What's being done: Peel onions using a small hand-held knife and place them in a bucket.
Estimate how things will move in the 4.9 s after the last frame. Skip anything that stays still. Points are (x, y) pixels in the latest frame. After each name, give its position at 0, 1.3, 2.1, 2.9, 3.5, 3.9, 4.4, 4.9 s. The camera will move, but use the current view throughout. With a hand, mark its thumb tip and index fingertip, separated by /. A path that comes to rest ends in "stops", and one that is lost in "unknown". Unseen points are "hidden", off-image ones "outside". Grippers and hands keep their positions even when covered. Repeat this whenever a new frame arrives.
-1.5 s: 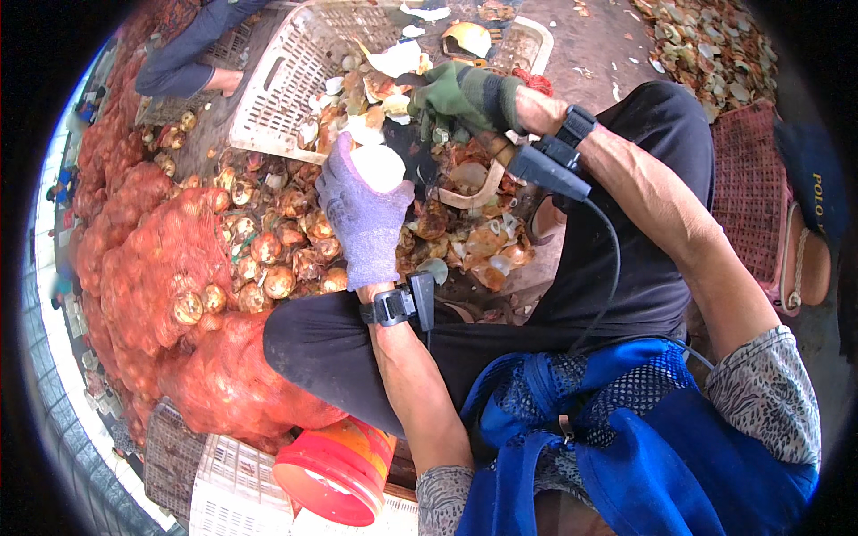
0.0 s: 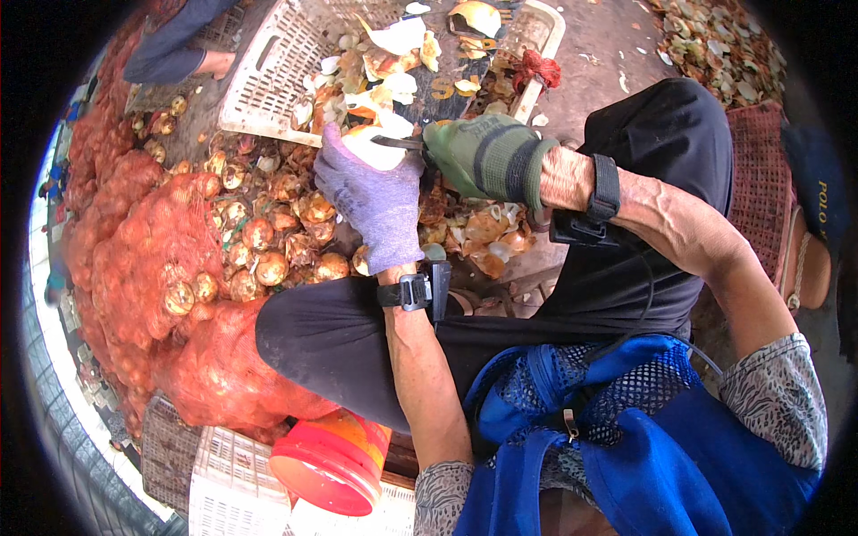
small curved knife: (399, 142) (405, 147) (354, 131) (398, 93) (392, 80) (365, 24) (355, 89) (349, 163)
white peeled onion: (374, 147) (369, 150) (331, 195) (378, 144) (385, 147) (357, 165) (344, 175) (367, 175)
left hand: (416, 145)/(335, 119) (406, 159)/(329, 133) (428, 149)/(330, 131) (441, 146)/(329, 119) (392, 138)/(329, 120) (315, 154)/(345, 120) (310, 160)/(323, 138) (330, 144)/(356, 126)
right hand: (454, 163)/(454, 143) (442, 161)/(451, 150) (422, 91)/(425, 102) (398, 131)/(410, 114) (398, 132)/(393, 117) (387, 63)/(382, 53) (374, 171)/(365, 124) (390, 171)/(373, 136)

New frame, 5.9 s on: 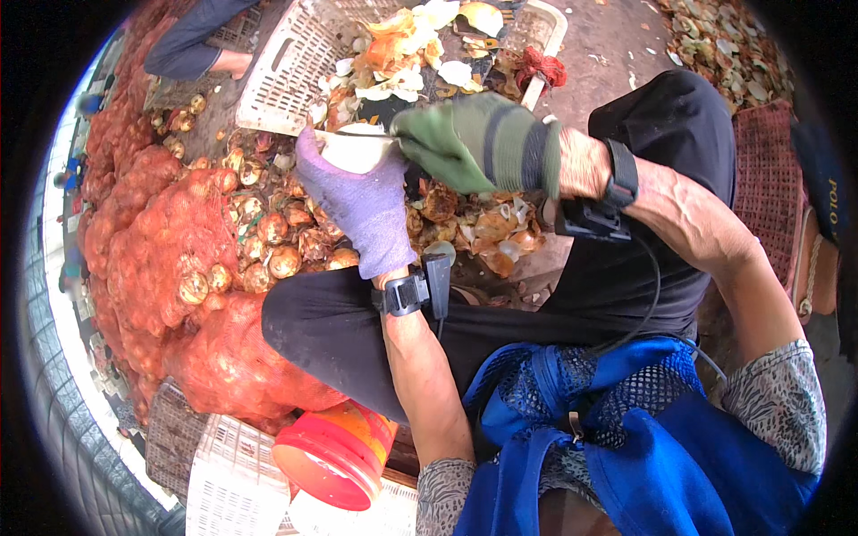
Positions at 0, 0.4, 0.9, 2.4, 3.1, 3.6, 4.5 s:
small curved knife: (373, 135) (406, 139) (414, 78) (357, 152) (401, 53) (352, 90) hidden
white peeled onion: (358, 149) (385, 147) (377, 154) (351, 160) (333, 182) (330, 190) (301, 229)
left hand: (397, 138)/(309, 126) (427, 139)/(344, 113) (416, 147)/(338, 129) (313, 182)/(328, 119) (271, 224)/(314, 131) (272, 230)/(305, 154) (250, 274)/(266, 192)
right hand: (416, 155)/(419, 139) (462, 165)/(437, 127) (416, 98)/(428, 94) (432, 149)/(420, 128) (428, 59)/(422, 49) (378, 99)/(377, 92) (394, 74)/(388, 68)

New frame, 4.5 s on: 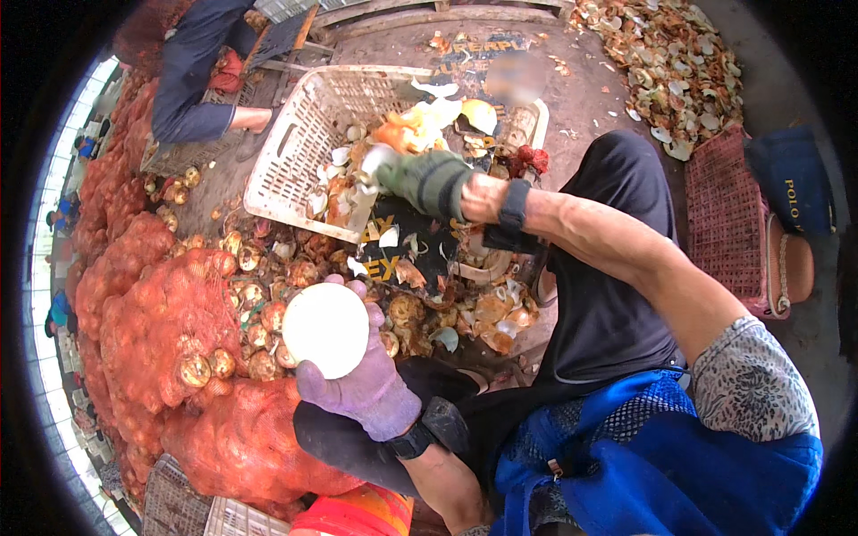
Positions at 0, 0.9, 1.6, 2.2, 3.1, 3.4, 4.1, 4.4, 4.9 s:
small curved knife: hidden (345, 117) (400, 136) (456, 160) (425, 203) (445, 83) hidden hidden hidden
white peeled onion: (326, 330) outside outside hidden hidden hidden hidden hidden hidden
large yellow-skinned onion: hidden hidden hidden hidden hidden hidden (254, 502) (291, 384) (343, 433)
left hand: (295, 374)/(298, 295) outside (381, 447)/(387, 441) (391, 370)/(364, 382) (361, 343)/(333, 347) (338, 354)/(311, 346) (260, 530)/(198, 444) (272, 448)/(244, 325) (339, 466)/(328, 428)
right hand: (396, 178)/(389, 172) (381, 133)/(359, 125) (445, 192)/(408, 204) (470, 198)/(452, 186) (446, 218)/(428, 210) (508, 97)/(454, 80) (780, 119)/(770, 103) (693, 11)/outside (350, 461)/(319, 427)

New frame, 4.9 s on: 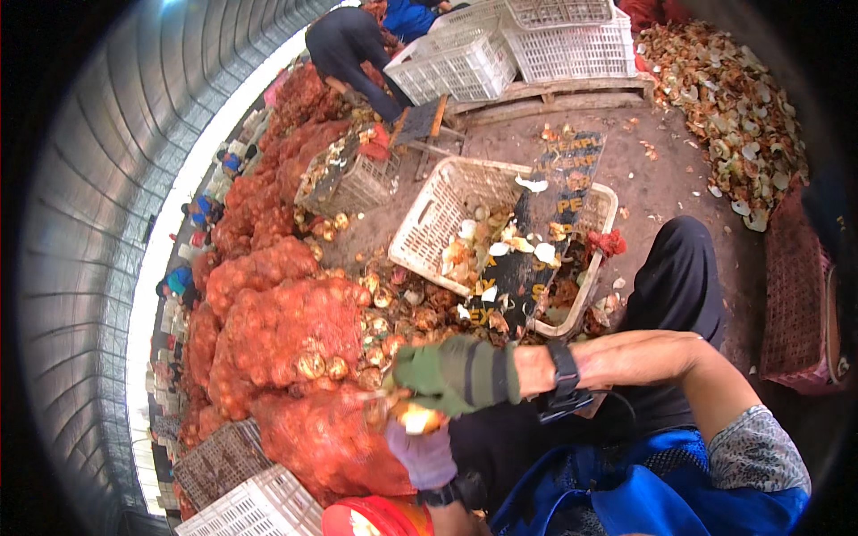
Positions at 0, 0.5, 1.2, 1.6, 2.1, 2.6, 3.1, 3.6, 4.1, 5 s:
small curved knife: hidden hidden (469, 221) (497, 228) (474, 249) (464, 289) (470, 291) (466, 293) (500, 235) (499, 229)
large yellow-skinned onion: (413, 409) (378, 384) (310, 330) (448, 295) (435, 291) (437, 290) (455, 282) (469, 292) (474, 293) (469, 287)
left hand: (400, 427)/(405, 405) (316, 496)/(301, 471) (315, 323)/(316, 289) (413, 294)/(433, 274) (400, 300)/(422, 270) (440, 300)/(409, 276) (443, 299)/(446, 267) (443, 292)/(462, 265) (440, 293)/(465, 265) (444, 297)/(447, 269)
right hand: (408, 416)/(398, 389) (434, 300)/(441, 287) (495, 234)/(501, 235) (504, 245)/(514, 254) (488, 263)/(499, 263) (496, 291)/(493, 285) (509, 282)/(498, 261) (517, 273)/(504, 260) (526, 242)/(516, 232) (496, 255)/(506, 245)

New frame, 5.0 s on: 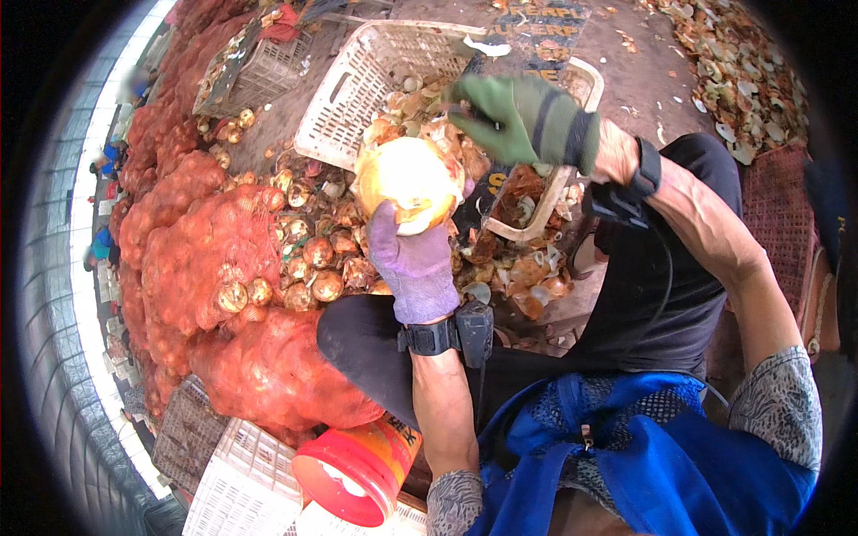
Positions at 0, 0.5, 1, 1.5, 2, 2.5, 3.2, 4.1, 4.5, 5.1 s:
small curved knife: (453, 99) (395, 194) (404, 182) (406, 181) (415, 168) (430, 106) (457, 102) (450, 177) (440, 186) (454, 143)
large yellow-skinned onion: (408, 184) (379, 187) (394, 183) (412, 193) (416, 194) (402, 191) (399, 190) (390, 189) (381, 192) (388, 188)
left hand: (373, 205)/(372, 157) (386, 200)/(353, 168) (383, 200)/(379, 159) (367, 202)/(396, 149) (371, 200)/(387, 157) (363, 220)/(374, 154) (366, 222)/(368, 159) (378, 223)/(363, 174) (354, 230)/(366, 166) (360, 234)/(366, 175)
right hand: (449, 136)/(462, 122) (463, 195)/(459, 170) (467, 179)/(457, 152) (467, 156)/(451, 136) (470, 132)/(460, 117) (433, 131)/(446, 125) (464, 158)/(472, 161) (488, 210)/(482, 228) (467, 196)/(471, 250) (478, 176)/(489, 216)

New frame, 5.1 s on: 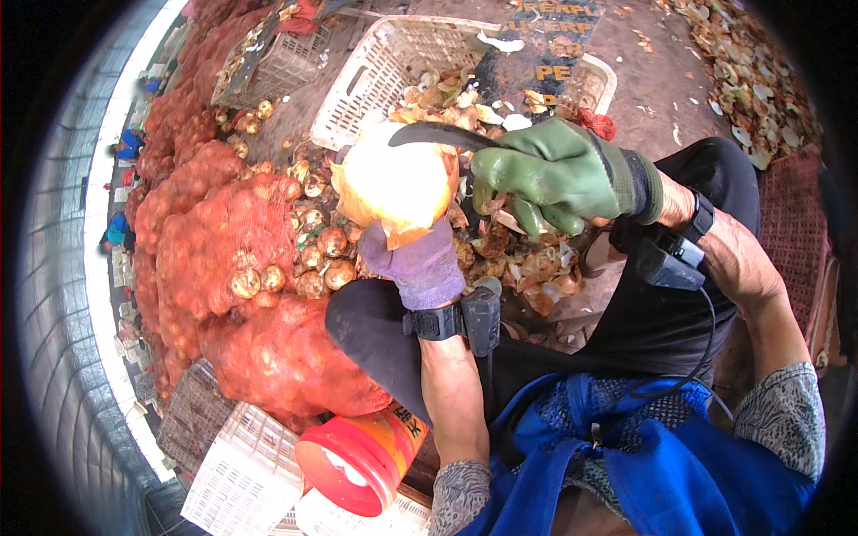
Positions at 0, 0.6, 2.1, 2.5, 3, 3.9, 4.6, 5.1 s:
small curved knife: (456, 137) (452, 164) (480, 97) (471, 82) (447, 84) (429, 184) (443, 187) (436, 178)
large yellow-skinned onion: (395, 181) (404, 183) (485, 184) (449, 156) (396, 168) (375, 198) (397, 201) (401, 192)
left hand: (367, 225)/(374, 168) (370, 218)/(390, 160) (532, 211)/(472, 136) (469, 194)/(332, 138) (341, 187)/(359, 137) (358, 220)/(339, 168) (337, 214)/(362, 168) (354, 202)/(369, 152)
right hand: (478, 169)/(491, 209) (477, 185)/(485, 229) (477, 143)/(479, 126) (499, 92)/(482, 135) (454, 145)/(442, 132) (481, 203)/(487, 185) (506, 182)/(484, 149) (501, 184)/(487, 155)

